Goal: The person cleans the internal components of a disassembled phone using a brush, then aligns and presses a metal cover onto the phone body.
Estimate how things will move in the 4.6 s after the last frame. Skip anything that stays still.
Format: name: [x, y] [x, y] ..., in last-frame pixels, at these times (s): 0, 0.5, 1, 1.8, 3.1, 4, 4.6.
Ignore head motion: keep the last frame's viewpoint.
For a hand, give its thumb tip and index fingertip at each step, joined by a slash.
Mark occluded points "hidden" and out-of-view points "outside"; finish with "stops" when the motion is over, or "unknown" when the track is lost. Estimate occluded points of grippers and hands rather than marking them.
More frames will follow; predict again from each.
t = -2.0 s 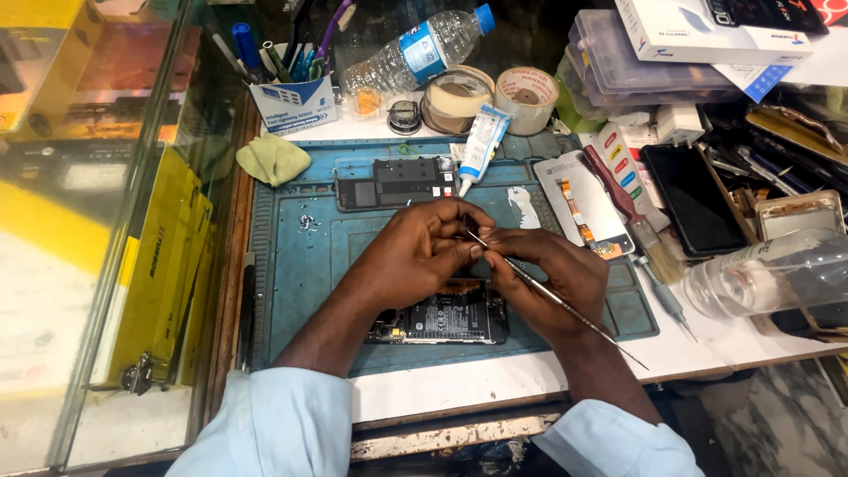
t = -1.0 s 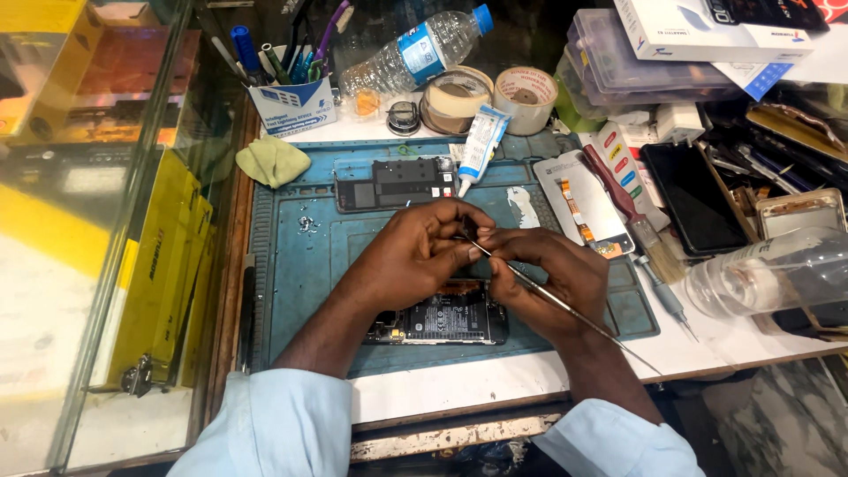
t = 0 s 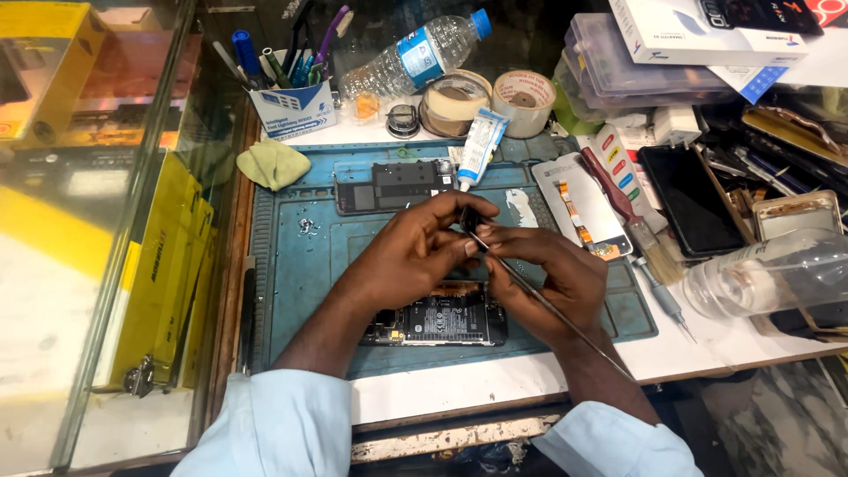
small black camera lens cover: [470, 221] [465, 227] [465, 231] [465, 233] [473, 230] [476, 233] [478, 248]
long thin metal pry tool: [551, 307] [542, 306] [544, 313] [541, 308] [554, 312] [554, 310] [533, 312]
left hand: [477, 247]/[496, 211] [481, 250]/[492, 223] [479, 250]/[488, 230] [475, 254]/[484, 231] [478, 253]/[493, 227] [483, 256]/[495, 231] [477, 270]/[495, 225]

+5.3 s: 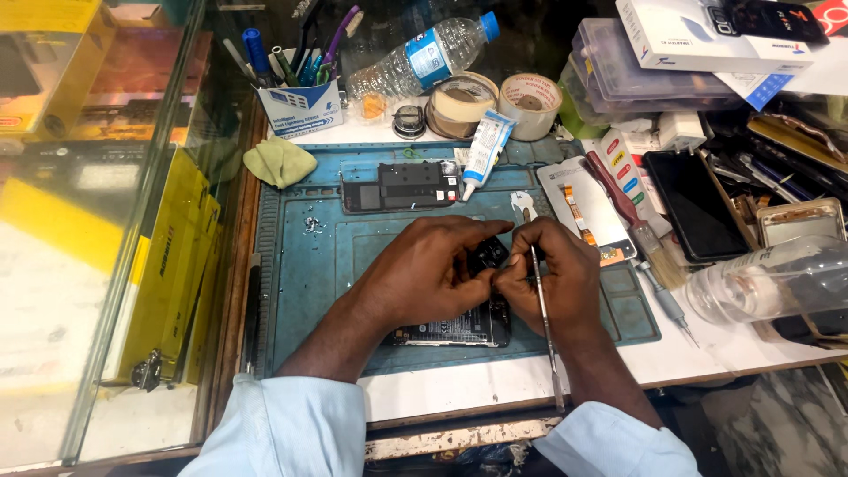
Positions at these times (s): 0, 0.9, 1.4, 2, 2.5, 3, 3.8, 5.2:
small black camera lens cover: [486, 254] [483, 232] [485, 231] [466, 236] [467, 247] [470, 252] [466, 266] [464, 267]
long thin metal pry tool: [545, 314] [596, 297] [589, 300] [587, 294] [602, 276] [592, 276] [583, 267] [586, 275]
left hand: [486, 281]/[506, 221] [481, 258]/[499, 203] [486, 259]/[492, 177] [450, 231]/[489, 235] [458, 233]/[487, 259] [461, 234]/[487, 263] [459, 248]/[478, 277] [461, 247]/[469, 271]
right hand: [511, 256]/[523, 255] [534, 231]/[538, 217] [521, 239]/[536, 224] [531, 240]/[524, 220] [516, 247]/[519, 232] [508, 254]/[508, 238] [500, 262]/[497, 249] [499, 260]/[498, 251]

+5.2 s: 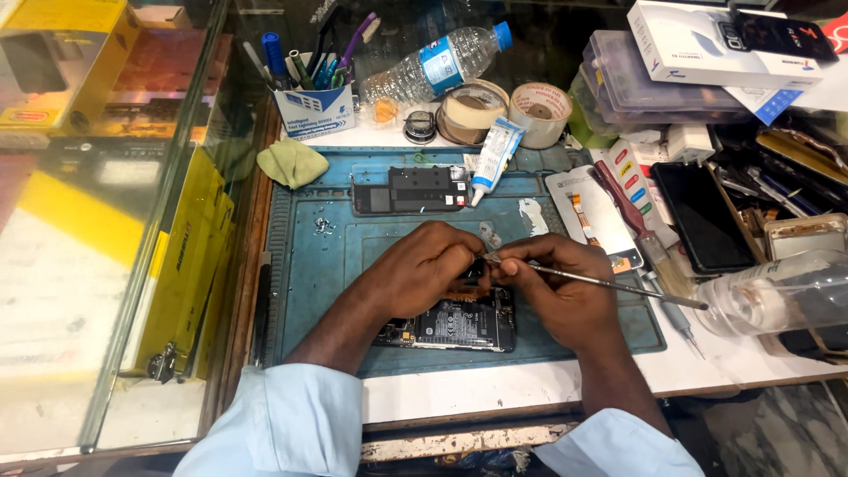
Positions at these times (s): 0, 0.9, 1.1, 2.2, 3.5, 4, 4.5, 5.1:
small black camera lens cover: [472, 270] [468, 270] [470, 272] [482, 262] [487, 241] [486, 262] [495, 261] [505, 260]
long thin metal pry tool: [594, 281] [591, 282] [588, 279] [572, 303] [558, 302] [541, 309] [526, 309] [554, 305]
left hand: [469, 251]/[476, 275] [465, 251]/[477, 276] [466, 252]/[470, 277] [469, 250]/[468, 261] [471, 238]/[493, 244] [486, 256]/[489, 254] [494, 261]/[482, 270] [502, 251]/[508, 262]
right hand: [507, 265]/[505, 256] [507, 264]/[506, 255] [503, 269]/[500, 259] [496, 266]/[497, 247] [516, 247]/[517, 239] [499, 262]/[506, 251] [496, 266]/[507, 256] [517, 257]/[524, 253]

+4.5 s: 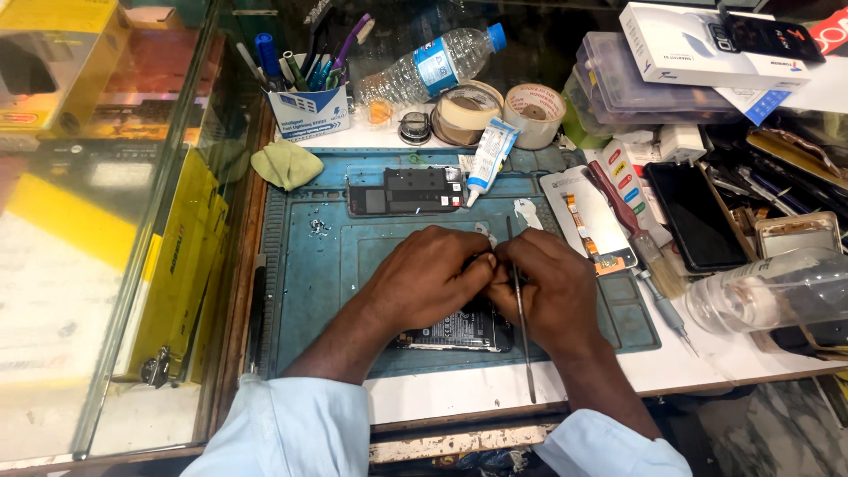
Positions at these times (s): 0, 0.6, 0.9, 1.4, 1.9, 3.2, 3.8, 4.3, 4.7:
small black camera lens cover: [490, 263] [500, 261] [501, 259] [486, 250] [472, 244] [470, 260] [468, 263] [469, 261] [471, 268]
long thin metal pry tool: [521, 310] [549, 306] [557, 307] [591, 312] [577, 291] [590, 292] [583, 291] [590, 289] [578, 292]
left hand: [489, 262]/[477, 271] [497, 253]/[503, 264] [492, 248]/[505, 259] [476, 239]/[513, 251] [466, 202]/[496, 248] [493, 284]/[480, 274] [488, 289]/[484, 275] [492, 287]/[486, 275] [494, 295]/[491, 282]
right hand: [491, 267]/[503, 257] [512, 258]/[519, 254] [520, 255]/[526, 251] [550, 255]/[551, 267] [536, 233]/[551, 220] [509, 270]/[511, 256] [501, 272]/[502, 259] [508, 264]/[510, 256] [495, 275]/[496, 259]

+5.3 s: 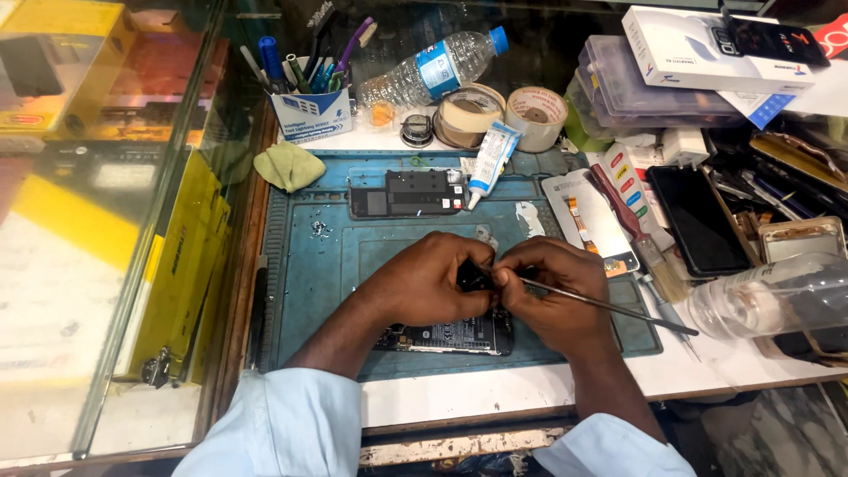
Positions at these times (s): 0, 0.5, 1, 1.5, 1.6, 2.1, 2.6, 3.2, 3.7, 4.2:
small black camera lens cover: [474, 277] [472, 276] [475, 277] [469, 274] [468, 272] [438, 219] [451, 230] [459, 245] [454, 239] [454, 229]
long thin metal pry tool: [588, 301] [580, 296] [588, 300] [586, 303] [595, 304] [631, 238] [556, 226] [549, 226] hidden hidden
left hand: [487, 305]/[482, 289] [484, 305]/[483, 287] [483, 305]/[482, 285] [479, 304]/[474, 287] [477, 300]/[467, 285] [463, 232]/[447, 230] [469, 241]/[456, 227] [465, 261]/[462, 243] [463, 251]/[461, 233] [479, 238]/[463, 230]
right hand: [495, 272]/[501, 265] [493, 276]/[496, 263] [498, 274]/[503, 268] [494, 278]/[498, 269] [500, 278]/[503, 269] [599, 210]/[576, 231] [554, 232]/[562, 213] [555, 234]/[559, 221] [538, 222]/[546, 222] [485, 250]/[488, 225]

